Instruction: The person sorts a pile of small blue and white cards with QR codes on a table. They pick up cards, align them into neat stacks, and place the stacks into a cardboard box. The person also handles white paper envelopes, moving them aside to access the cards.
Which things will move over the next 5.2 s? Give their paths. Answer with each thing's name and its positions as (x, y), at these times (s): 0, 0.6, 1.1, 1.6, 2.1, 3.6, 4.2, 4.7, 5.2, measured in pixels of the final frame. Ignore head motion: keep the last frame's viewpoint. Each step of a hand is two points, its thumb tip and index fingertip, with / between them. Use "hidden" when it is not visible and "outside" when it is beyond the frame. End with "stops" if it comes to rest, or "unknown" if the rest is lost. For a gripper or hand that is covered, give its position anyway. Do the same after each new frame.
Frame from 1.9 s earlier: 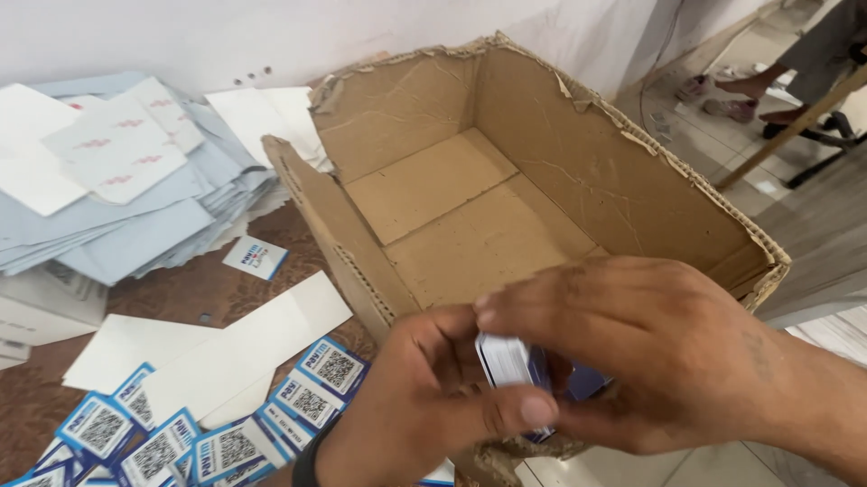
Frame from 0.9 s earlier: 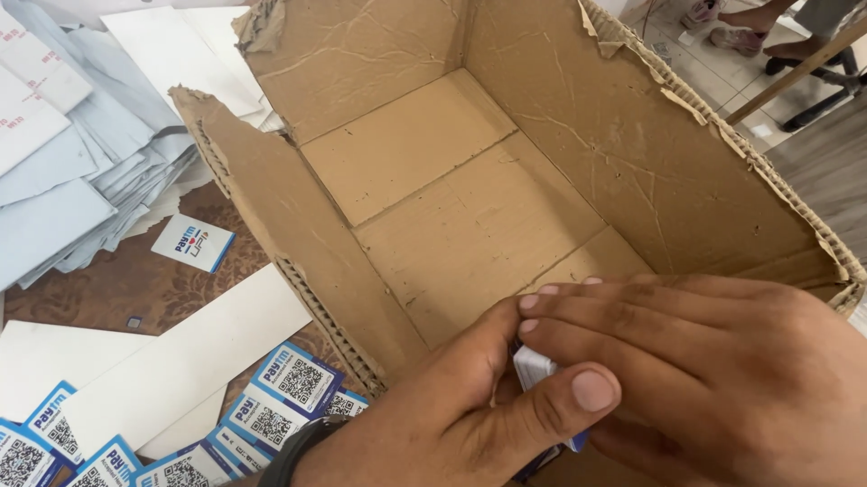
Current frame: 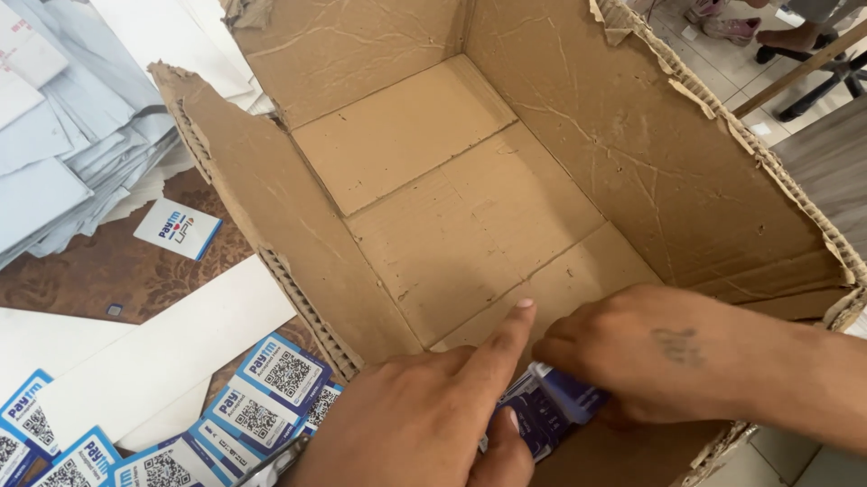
stack of dark blue cards: (549, 409) (550, 413) (556, 400) (560, 395) (567, 389) (576, 375) (579, 373) (576, 376) (576, 381)
left hand: (499, 430)/(504, 303) (502, 425)/(508, 315) (497, 424)/(502, 316) (497, 424)/(501, 315) (493, 424)/(500, 314) (494, 416)/(500, 320) (494, 416)/(498, 320) (491, 419)/(496, 325) (493, 422)/(495, 327)
right hand: (615, 399)/(568, 367) (585, 393)/(564, 377) (611, 380)/(569, 355) (613, 358)/(585, 345) (631, 352)/(586, 339) (634, 352)/(596, 330) (622, 326)/(582, 317) (629, 335)/(575, 315) (629, 352)/(568, 335)

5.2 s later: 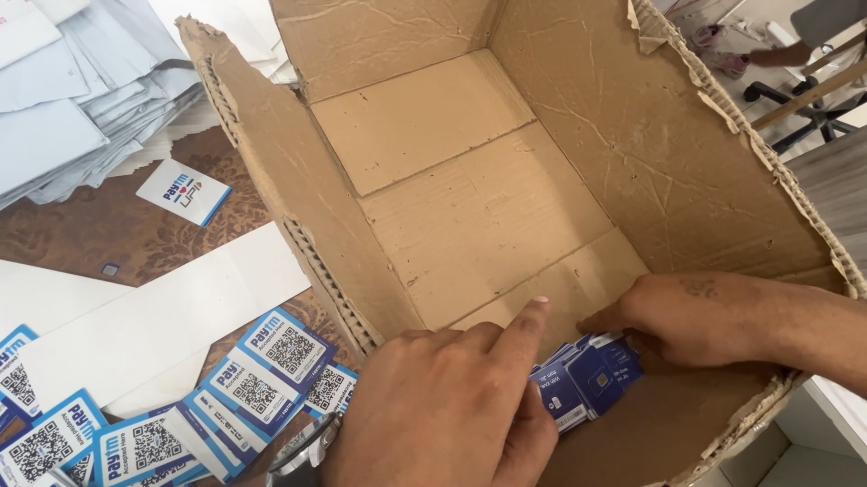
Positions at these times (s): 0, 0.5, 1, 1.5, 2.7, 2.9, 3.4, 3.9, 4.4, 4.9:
stack of dark blue cards: (587, 377) (581, 383) (568, 399) (598, 418) hidden hidden hidden hidden hidden hidden
stack of blue and white QR cards: hidden hidden hidden hidden (213, 403) (206, 412) (147, 479) (148, 460) outside outside
left hand: (520, 408)/(522, 316) (522, 403)/(531, 318) (498, 486)/(533, 389) outside outside/(22, 438) outside outside outside/(102, 422) outside/(64, 434) (132, 461)/(57, 411)
right hand: (639, 352)/(578, 333) (628, 364)/(551, 331) (619, 362)/(557, 350) (597, 336)/(542, 288) (222, 410)/(197, 362) (218, 420)/(213, 362) outside/(147, 416) (177, 473)/(180, 410) outside/(98, 485) outside

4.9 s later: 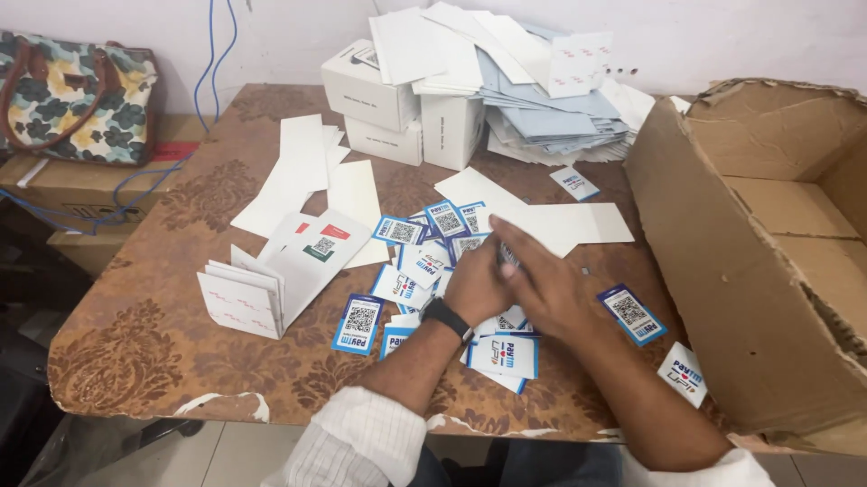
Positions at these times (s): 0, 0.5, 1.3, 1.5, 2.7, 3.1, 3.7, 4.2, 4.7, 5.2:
stack of blue and white QR cards: (505, 254) (508, 260) (443, 209) (452, 210) (490, 243) (496, 250) (509, 261) (473, 235) (451, 225) (467, 231)
small bunch of blue QR cards: hidden hidden (525, 280) (523, 280) (514, 258) hidden hidden hidden hidden hidden
small bunch of blue QR cards: hidden hidden (515, 318) (515, 318) (515, 318) (515, 318) (515, 318) (515, 318) (520, 286) (556, 215)
left hand: (527, 269)/(507, 231) (530, 274)/(525, 253) (482, 212)/(466, 201) (490, 218)/(472, 203) (511, 235)/(515, 240) (505, 228)/(524, 244) (541, 273)/(535, 265) (503, 227)/(498, 236) (481, 211)/(478, 224) (496, 222)/(493, 226)
right hand: (505, 264)/(497, 214) (503, 302)/(512, 217) (521, 309)/(519, 267) (525, 306)/(523, 269) (524, 246)/(514, 244) (500, 294)/(513, 253) (496, 310)/(509, 223) (504, 311)/(521, 236) (519, 301)/(521, 277) (561, 236)/(558, 224)

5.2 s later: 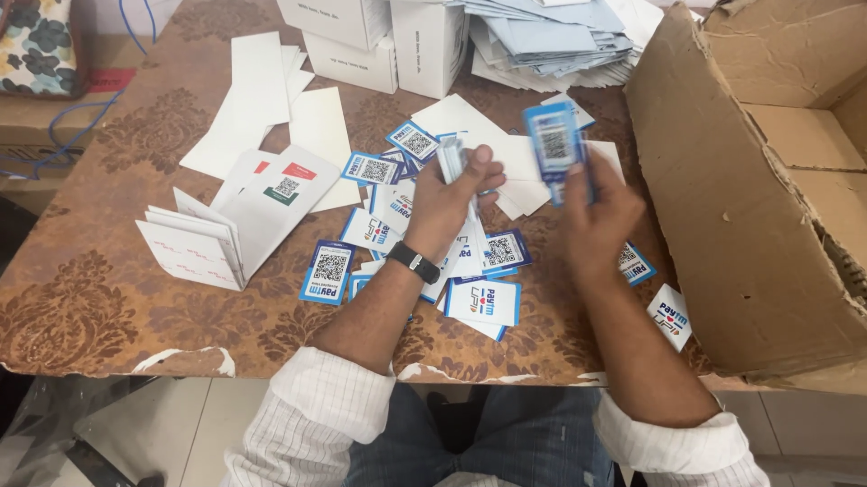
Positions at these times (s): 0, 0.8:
stack of blue and white QR cards: (452, 165) (494, 200)
left hand: (485, 154)/(483, 160) (529, 212)/(521, 194)
right hand: (559, 172)/(556, 157) (481, 255)/(495, 165)

